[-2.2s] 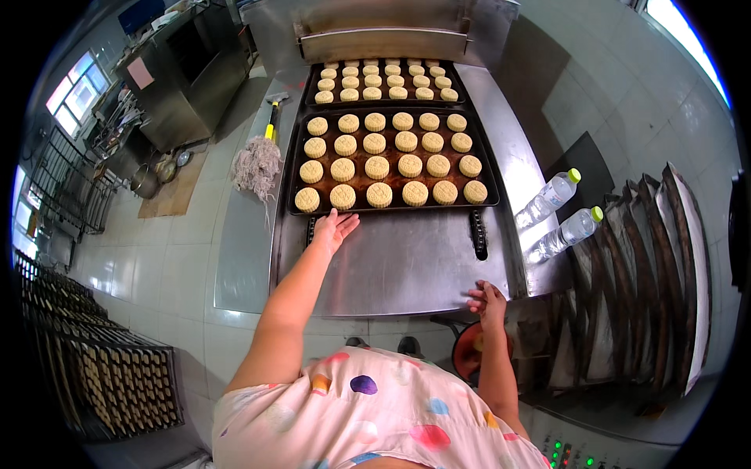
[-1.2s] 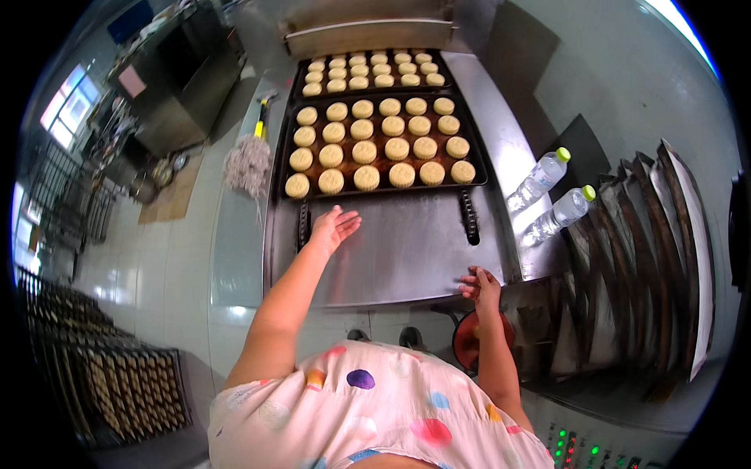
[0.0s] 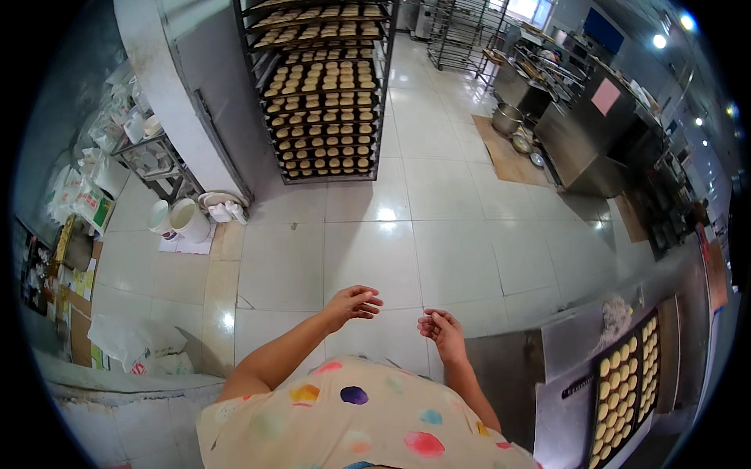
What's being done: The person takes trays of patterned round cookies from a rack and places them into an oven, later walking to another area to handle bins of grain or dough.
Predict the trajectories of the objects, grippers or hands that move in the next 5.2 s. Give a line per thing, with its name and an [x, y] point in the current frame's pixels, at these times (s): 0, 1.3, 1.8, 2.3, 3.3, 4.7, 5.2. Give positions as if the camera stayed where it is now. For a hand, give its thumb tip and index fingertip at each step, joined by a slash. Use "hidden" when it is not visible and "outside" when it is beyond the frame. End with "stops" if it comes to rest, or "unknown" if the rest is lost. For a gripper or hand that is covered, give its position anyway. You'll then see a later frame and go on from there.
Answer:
black tray of round cookies: [319, 35] [307, 13] [297, 7] [315, 33] [410, 204] [475, 255] [490, 257]
left hand: [371, 292]/[377, 294] [262, 46]/[268, 49] [254, 50]/[262, 50] [227, 92]/[244, 88] [312, 135]/[342, 148] [410, 165]/[419, 185] [419, 164]/[428, 182]
right hand: [438, 314]/[430, 312] [366, 37]/[365, 40] [365, 40]/[365, 41] [396, 113]/[399, 112] [474, 380]/[487, 367] [413, 371]/[430, 370] [427, 361]/[441, 354]

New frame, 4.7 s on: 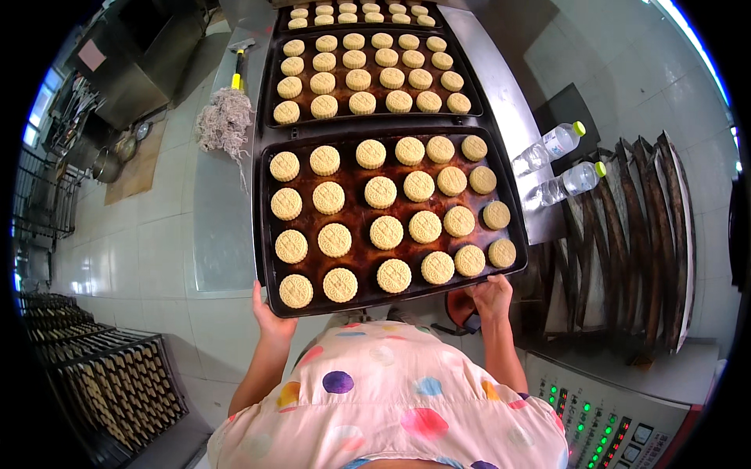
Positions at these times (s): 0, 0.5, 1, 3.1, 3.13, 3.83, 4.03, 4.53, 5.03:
black tray of round cookies: [390, 218] [388, 201] [392, 203] [389, 195] stops
left hand: [255, 281]/[280, 269] [254, 269]/[272, 257] [302, 282]/[314, 282] [339, 284]/[340, 288] [340, 285]/[342, 288] [336, 292]/[339, 290] [338, 289]/[340, 289] [318, 284]/[329, 288] [302, 275]/[310, 281]
right hand: [491, 277]/[484, 263] [485, 268]/[476, 256] [474, 280]/[465, 279] [461, 206]/[468, 187] [461, 196]/[467, 176] [426, 152]/[424, 129] [427, 150]/[428, 127] [473, 175]/[476, 160] [472, 276]/[464, 281]

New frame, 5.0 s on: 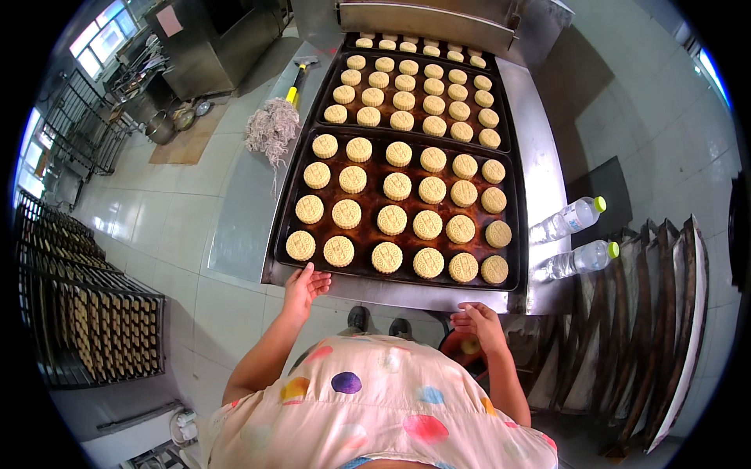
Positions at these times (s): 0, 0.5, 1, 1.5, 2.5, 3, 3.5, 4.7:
left hand: [310, 265]/[317, 272] [313, 259]/[318, 266] [313, 261]/[319, 269] [312, 257]/[319, 265] [281, 250]/[274, 261] [260, 250]/[257, 260] stops
right hand: [470, 305]/[462, 309] [486, 280]/[480, 285] [485, 283]/[485, 291] [483, 282]/[483, 289] [455, 297]/[457, 304] [451, 293]/[457, 302] [447, 289]/[452, 298] [452, 301]/[456, 308]

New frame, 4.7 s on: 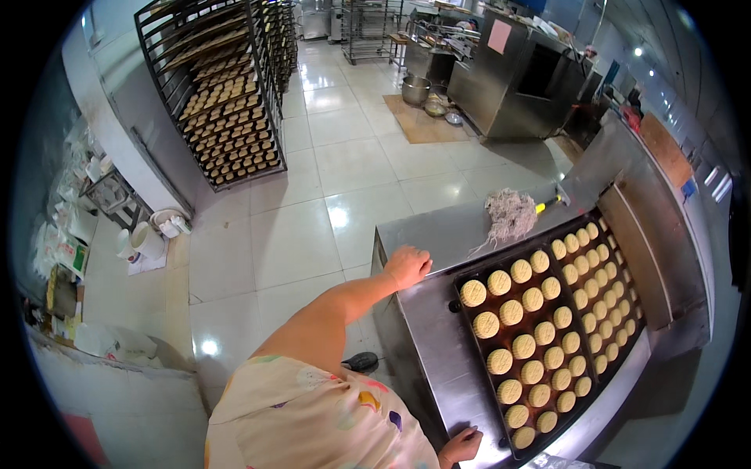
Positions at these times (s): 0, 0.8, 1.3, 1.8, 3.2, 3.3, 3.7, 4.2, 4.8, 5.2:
left hand: [429, 261]/[421, 264] [299, 319]/[302, 315] [204, 225]/[209, 229] [179, 153]/[183, 157] [416, 132]/[416, 135] [441, 128]/[439, 132] [497, 133]/[495, 136] [496, 132]/[494, 131] [550, 135]/[547, 135] [557, 136]/[555, 136]
right hand: [477, 427]/[471, 434] [329, 320]/[330, 328] [242, 220]/[244, 216] [232, 137]/[233, 139] [434, 179]/[432, 182] [436, 201]/[434, 205] [469, 224]/[468, 228] [556, 159]/[554, 161] [576, 183]/[576, 185] [590, 157]/[589, 158]

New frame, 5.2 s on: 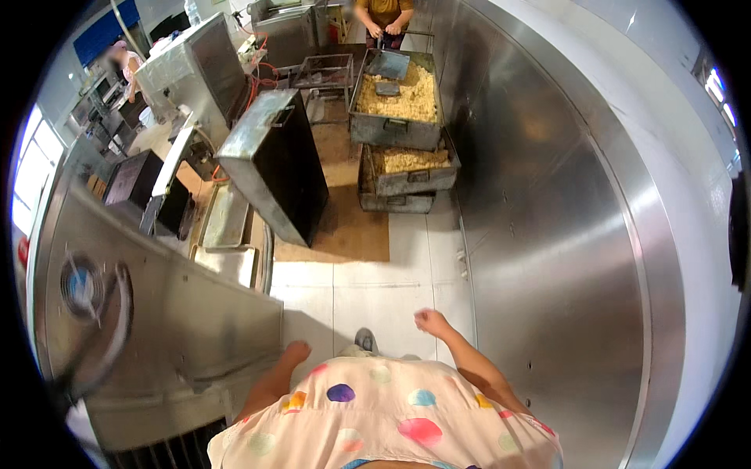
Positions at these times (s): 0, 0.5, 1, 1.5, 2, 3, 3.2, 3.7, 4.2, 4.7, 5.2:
metal bin of crumbly dough: [397, 100] [397, 100] [397, 100] [397, 100] [397, 100] [397, 100] [397, 100] [397, 100] [388, 89] [376, 83] [331, 63]
left hand: [310, 352]/[306, 350] [346, 234]/[344, 240] [336, 202]/[332, 207] [348, 157]/[347, 161] [368, 134]/[368, 133] [387, 128]/[386, 130] [386, 122]/[388, 124] [388, 119]/[390, 121] [391, 118]/[387, 120] [385, 106]/[386, 111] [321, 80]/[318, 87]
right hand: [416, 320]/[416, 318] [429, 240]/[431, 243] [399, 144]/[400, 141] [390, 135]/[390, 128] [391, 136]/[391, 128] [392, 125]/[395, 129] [392, 119]/[397, 123] [393, 118]/[399, 122] [393, 121]/[396, 125] [387, 112]/[393, 116] [325, 90]/[332, 93]

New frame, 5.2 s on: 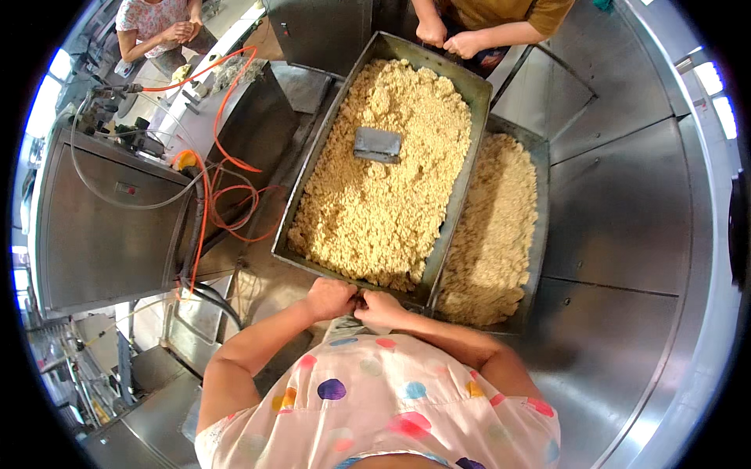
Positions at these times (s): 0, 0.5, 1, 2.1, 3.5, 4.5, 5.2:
metal bin of crumbly dough: [383, 170] [402, 175] [406, 169] stops
metal bin of crumbly dough: [493, 229] [493, 229] [493, 229] [554, 250] [547, 246] [551, 257] [541, 282]
left hand: [358, 303]/[348, 298] [359, 299]/[354, 295] [352, 315]/[351, 293] [503, 346]/[507, 333] [499, 337]/[493, 331] stops
right hand: [357, 311]/[363, 303] [364, 305]/[367, 298] [473, 325]/[472, 321] [510, 344]/[509, 338] [501, 335]/[499, 330] [501, 335]/[500, 330] [506, 330]/[506, 327]

